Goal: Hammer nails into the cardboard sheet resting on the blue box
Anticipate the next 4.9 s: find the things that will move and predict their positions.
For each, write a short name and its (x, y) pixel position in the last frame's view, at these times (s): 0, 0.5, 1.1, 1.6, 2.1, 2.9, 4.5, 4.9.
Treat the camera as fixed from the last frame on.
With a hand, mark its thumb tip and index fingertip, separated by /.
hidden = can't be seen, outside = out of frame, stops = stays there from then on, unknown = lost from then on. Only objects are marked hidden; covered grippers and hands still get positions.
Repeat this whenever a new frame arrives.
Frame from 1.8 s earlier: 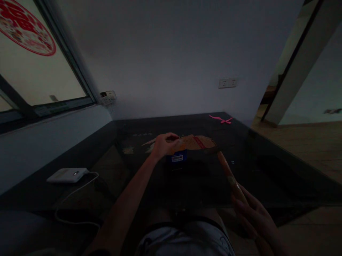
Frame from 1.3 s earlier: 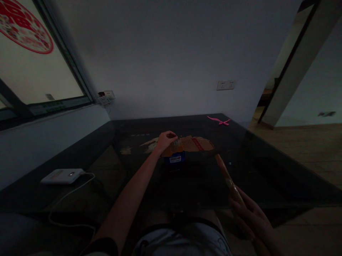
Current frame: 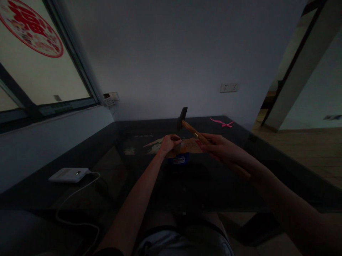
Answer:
hammer with wooden handle: (199, 137) (200, 138) (202, 140) (201, 138) (201, 137) (202, 139) hidden (233, 185)
left hand: (181, 142)/(180, 141) (181, 142)/(180, 141) (181, 143)/(180, 142) (181, 144)/(181, 143) (181, 143)/(181, 142) (181, 143)/(181, 142) (178, 161)/(180, 161) (175, 172)/(175, 171)

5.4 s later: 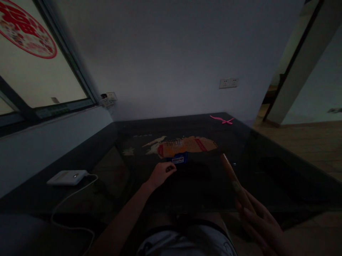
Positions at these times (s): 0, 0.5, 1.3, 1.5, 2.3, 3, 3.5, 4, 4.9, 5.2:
hammer with wooden handle: (236, 185) (236, 184) (237, 183) (235, 180) (231, 168) (200, 143) (201, 139) (201, 141) (201, 145) (203, 143)
small metal nail: (176, 170) (178, 171) (179, 134) (182, 136) (181, 140) stops
left hand: (175, 170)/(176, 171) (178, 169)/(175, 168) (179, 134)/(178, 134) (182, 136)/(180, 135) (182, 140)/(180, 140) stops
right hand: (240, 204)/(235, 185) (239, 203)/(234, 184) (240, 203)/(236, 182) (240, 203)/(236, 182) (233, 183)/(227, 167) (200, 152)/(193, 142) (202, 152)/(196, 139) (202, 154)/(195, 140) (202, 157)/(197, 143) (203, 157)/(199, 142)

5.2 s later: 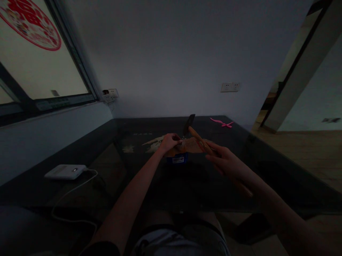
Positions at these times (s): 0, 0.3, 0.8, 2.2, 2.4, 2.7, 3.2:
hammer with wooden handle: (204, 144) (202, 149) (203, 146) (235, 179) (236, 184) (229, 181) (216, 171)
brown cardboard sheet with red stripes: (190, 146) (190, 146) (190, 146) (190, 147) (190, 147) (196, 145) (213, 139)
small blue box: (177, 159) (177, 159) (177, 159) (178, 159) (178, 159) (184, 156) (202, 149)
left hand: (181, 142)/(180, 141) (181, 142)/(180, 141) (181, 142)/(180, 141) (173, 162)/(170, 150) (174, 160)/(173, 150) (181, 158)/(178, 147) (199, 150)/(196, 141)
right hand: (204, 157)/(200, 143) (203, 160)/(198, 146) (202, 158)/(198, 145) (237, 186)/(230, 184) (234, 187)/(230, 181) (226, 182)/(225, 178) (215, 172)/(214, 169)

